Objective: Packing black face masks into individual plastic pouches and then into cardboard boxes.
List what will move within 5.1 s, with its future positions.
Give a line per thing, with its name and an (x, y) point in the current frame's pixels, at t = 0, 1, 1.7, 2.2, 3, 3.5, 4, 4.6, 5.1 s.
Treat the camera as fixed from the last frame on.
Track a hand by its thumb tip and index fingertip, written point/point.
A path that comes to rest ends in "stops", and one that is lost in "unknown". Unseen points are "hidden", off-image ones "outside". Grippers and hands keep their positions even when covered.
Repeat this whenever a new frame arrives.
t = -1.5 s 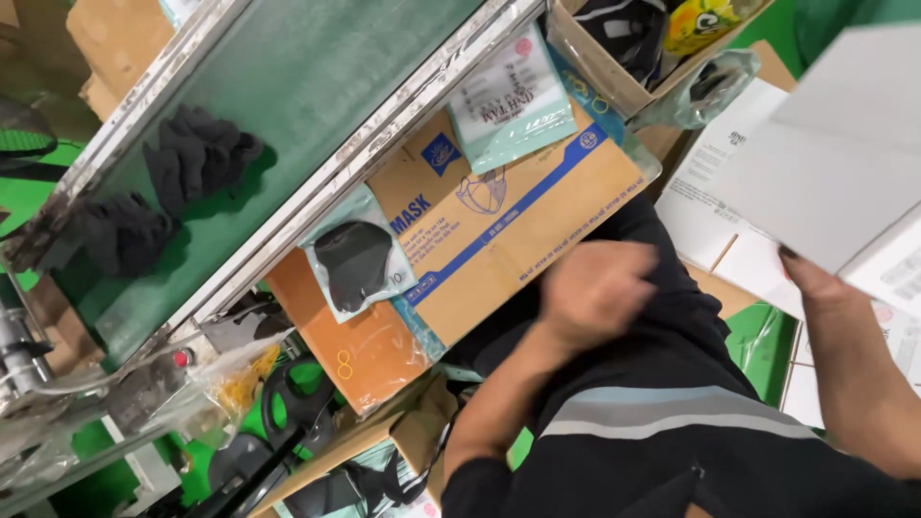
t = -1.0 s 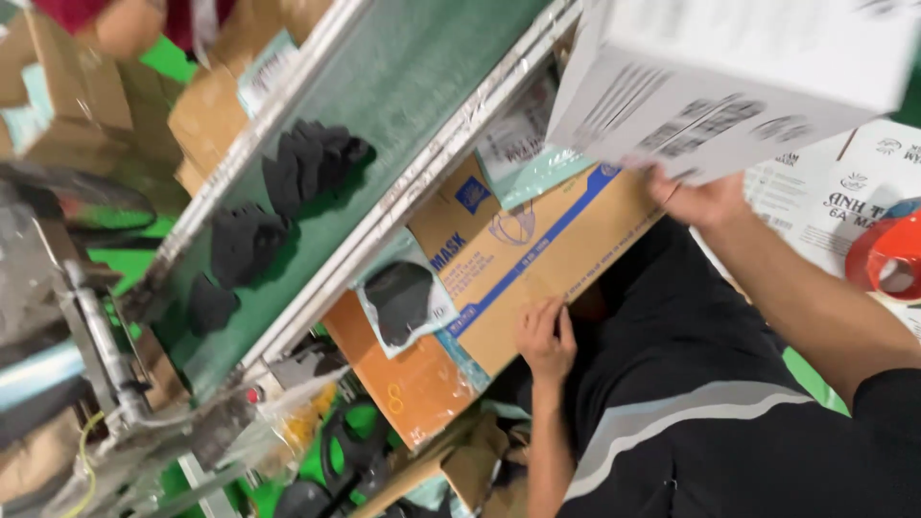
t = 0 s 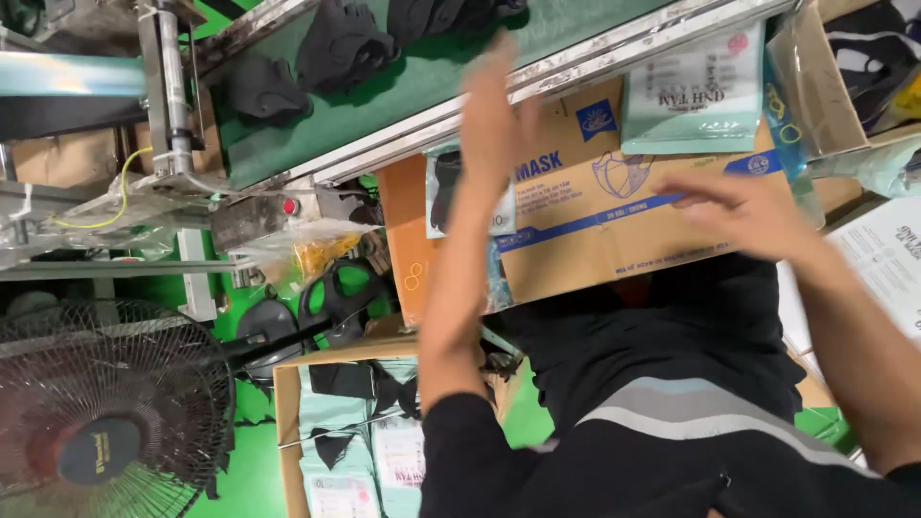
stack of black masks: (453, 14) (636, 212) (602, 197) (611, 215) (615, 219) (678, 211) (646, 203) (660, 197) (691, 213)
mint green plastic pouch: (694, 89) (694, 89) (694, 89) (694, 89) (694, 89) (694, 89) (694, 89) (719, 93) (680, 140)
left hand: (540, 99)/(510, 55) (619, 249)/(595, 179) (589, 222)/(582, 212) (594, 240)/(587, 231) (592, 243)/(583, 230) (626, 245)/(608, 191) (617, 234)/(603, 191) (626, 215)/(602, 175) (658, 213)/(651, 206)
right hand: (693, 213)/(674, 178) (643, 231)/(639, 185) (853, 306)/(909, 274) (806, 320)/(865, 280) outside (710, 277)/(762, 160) (646, 265)/(666, 167) (724, 136)/(717, 116) (703, 159)/(703, 145)

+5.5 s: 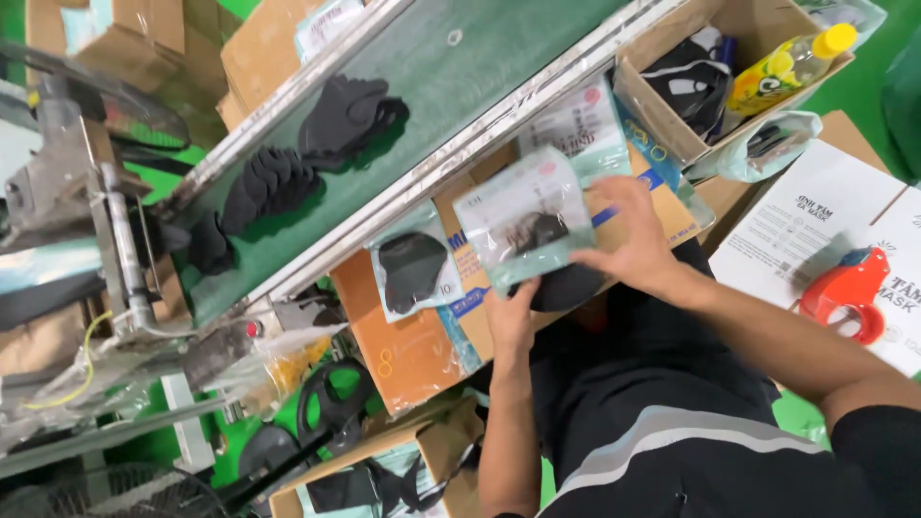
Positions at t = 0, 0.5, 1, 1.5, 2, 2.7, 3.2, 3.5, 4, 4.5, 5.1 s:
stack of black masks: (554, 262) (576, 249) (573, 276) hidden hidden (561, 314) (439, 267) stops
stack of black masks: (350, 122) (350, 122) (350, 122) (350, 122) (350, 122) (350, 122) (350, 122) (383, 104) (527, 202) (538, 249) (514, 253)
mint green plastic pouch: (525, 219) (581, 198) (575, 269) (572, 316) (568, 312) (555, 302) (423, 269) stops
mint green plastic pouch: (576, 129) (576, 129) (576, 129) (576, 129) (576, 129) (576, 129) (576, 129) (576, 129) (576, 129) (576, 129) (570, 147)
left hand: (538, 274)/(530, 263) (559, 279)/(563, 278) (518, 284)/(520, 276) (565, 323)/(547, 303) (560, 318)/(555, 310) (499, 305)/(490, 301) (388, 242)/(347, 228) (351, 139)/(352, 86) (511, 237)/(493, 197) (557, 268)/(521, 231) (527, 262)/(504, 239)
right hand: (571, 258)/(577, 208) (576, 261)/(571, 243) (593, 332)/(589, 310) (598, 304)/(589, 299) (589, 310)/(571, 302) (564, 257)/(565, 254) (639, 253)/(641, 230) (668, 269)/(665, 253) (581, 235)/(609, 161) (567, 265)/(566, 190) (596, 187)/(590, 177)

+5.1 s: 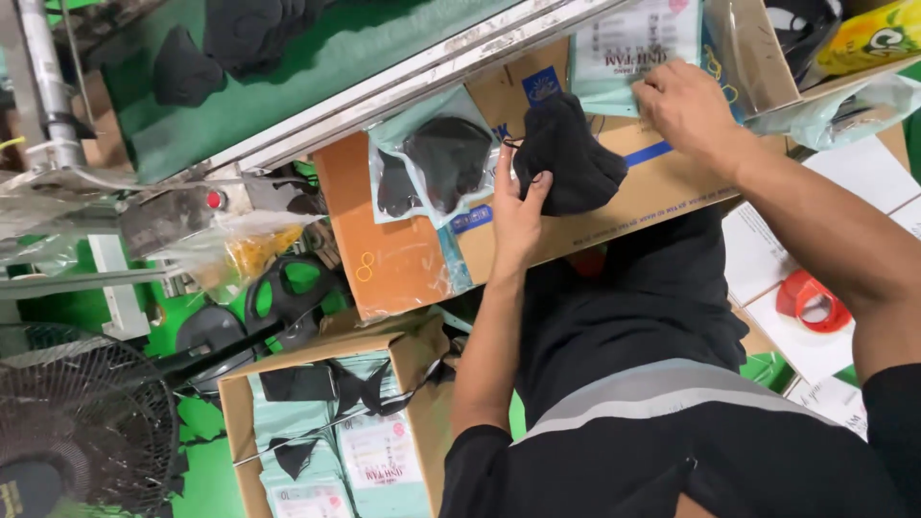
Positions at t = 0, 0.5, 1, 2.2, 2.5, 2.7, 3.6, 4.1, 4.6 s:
stack of black masks: (567, 155) (611, 188) (625, 180) hidden hidden hidden hidden (481, 203) (473, 175)
mint green plastic pouch: (633, 52) (609, 105) (635, 95) (626, 220) (622, 247) (621, 248) (625, 232) (476, 187) (464, 166)
left hand: (552, 177)/(530, 146) (592, 186)/(586, 182) (597, 179)/(585, 162) (613, 237)/(593, 202) (599, 256)/(598, 240) (597, 256)/(597, 238) (564, 253)/(567, 234) (424, 187)/(411, 197) (538, 127)/(518, 92)
right hand: (645, 109)/(642, 96) (633, 128)/(640, 124) (642, 154)/(656, 104) (646, 220)/(649, 210) (641, 234)/(634, 228) (645, 233)/(634, 231) (645, 223)/(641, 224) (508, 177)/(530, 123) (618, 235)/(620, 208)

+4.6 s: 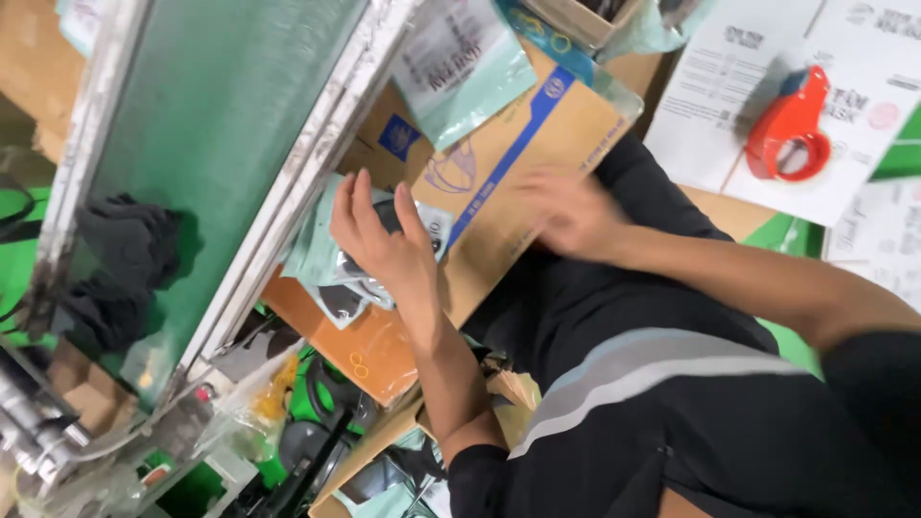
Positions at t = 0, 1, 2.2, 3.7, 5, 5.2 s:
stack of black masks: hidden (344, 121) (473, 179) (499, 205) hidden hidden
mint green plastic pouch: (460, 65) (460, 65) (460, 65) (466, 140) (482, 250) (487, 263)
left hand: (397, 187)/(356, 174) (354, 154)/(322, 122) (493, 202)/(457, 186) (493, 203)/(476, 184) (484, 257)/(446, 243) (494, 257)/(486, 250)
right hand: (540, 220)/(525, 198) (540, 183)/(543, 113) (507, 197)/(477, 125) (505, 177)/(491, 138) (520, 221)/(516, 211) (521, 228)/(508, 225)

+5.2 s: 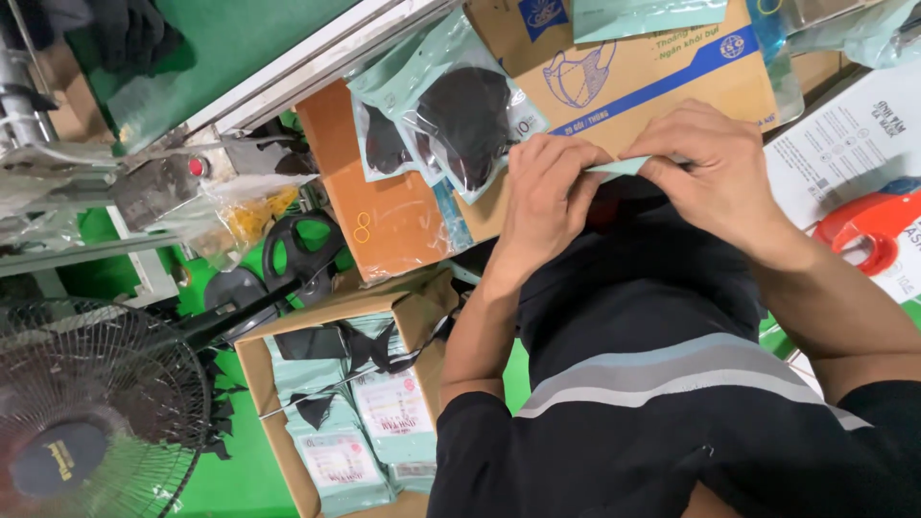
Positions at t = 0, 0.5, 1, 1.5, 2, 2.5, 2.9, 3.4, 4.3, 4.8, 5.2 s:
stack of black masks: hidden (602, 182) (523, 122) (534, 116) stops
mint green plastic pouch: (622, 167) (598, 163) (518, 107) (531, 105) stops
red tape dispenser: (868, 230) (868, 230) (868, 230) (864, 238) outside outside outside outside outside outside outside
white printed folding carton: (856, 165) (856, 165) (856, 165) (857, 226) (849, 228) outside outside outside outside outside (892, 240)
left hand: (603, 175)/(605, 161) (548, 157)/(545, 139) (601, 59)/(593, 20) (781, 236)/(801, 224) (751, 239)/(769, 228) (917, 241)/outside (869, 232)/(873, 215) outside (891, 247)/(905, 202) (852, 209)/outside (891, 194)/(900, 135)
right hand: (644, 161)/(635, 149) (606, 120)/(612, 116) (521, 156)/(536, 99) (805, 247)/(882, 254) outside unknown

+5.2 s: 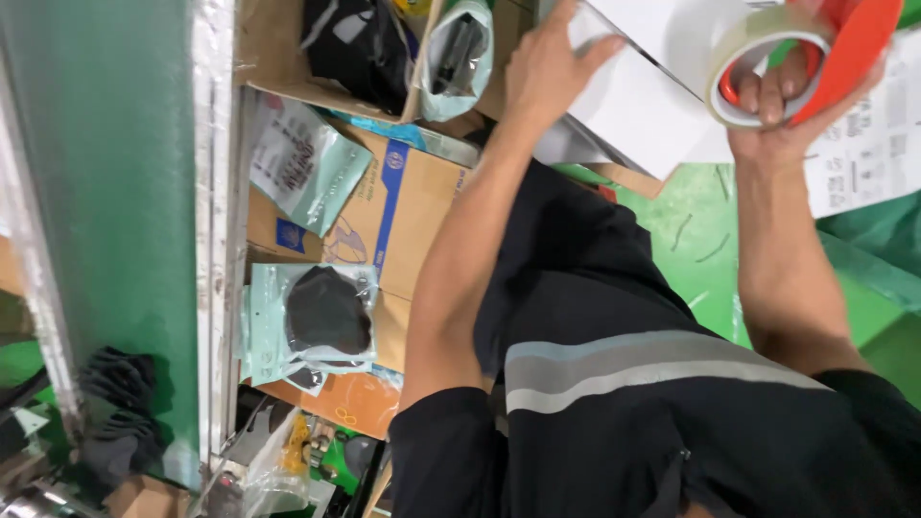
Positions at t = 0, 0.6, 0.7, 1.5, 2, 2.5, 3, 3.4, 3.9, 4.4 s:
red tape dispenser: (806, 60) (804, 52) (762, 72) (722, 62) (770, 85) (749, 76) (744, 79) (735, 89) (738, 73) (806, 135)
white printed folding carton: (662, 79) (670, 66) (687, 71) (694, 61) (694, 61) (694, 61) (694, 61) (698, 68) (694, 64) (683, 73)
left hand: (616, 50)/outside (633, 19)/(586, 6) (638, 20)/(591, 10) (635, 2)/outside outside (650, 9)/(671, 43) outside (602, 33)/outside (603, 115)/outside (637, 132)/(696, 4)
right hand: (880, 71)/(799, 76) (920, 38)/(811, 64) (858, 45)/(795, 53) (755, 105)/(781, 81) (794, 97)/(788, 96) (799, 119)/(787, 100) (785, 112)/(783, 102) (778, 107)/(778, 104) (796, 105)/(810, 102) (846, 157)/(872, 161)

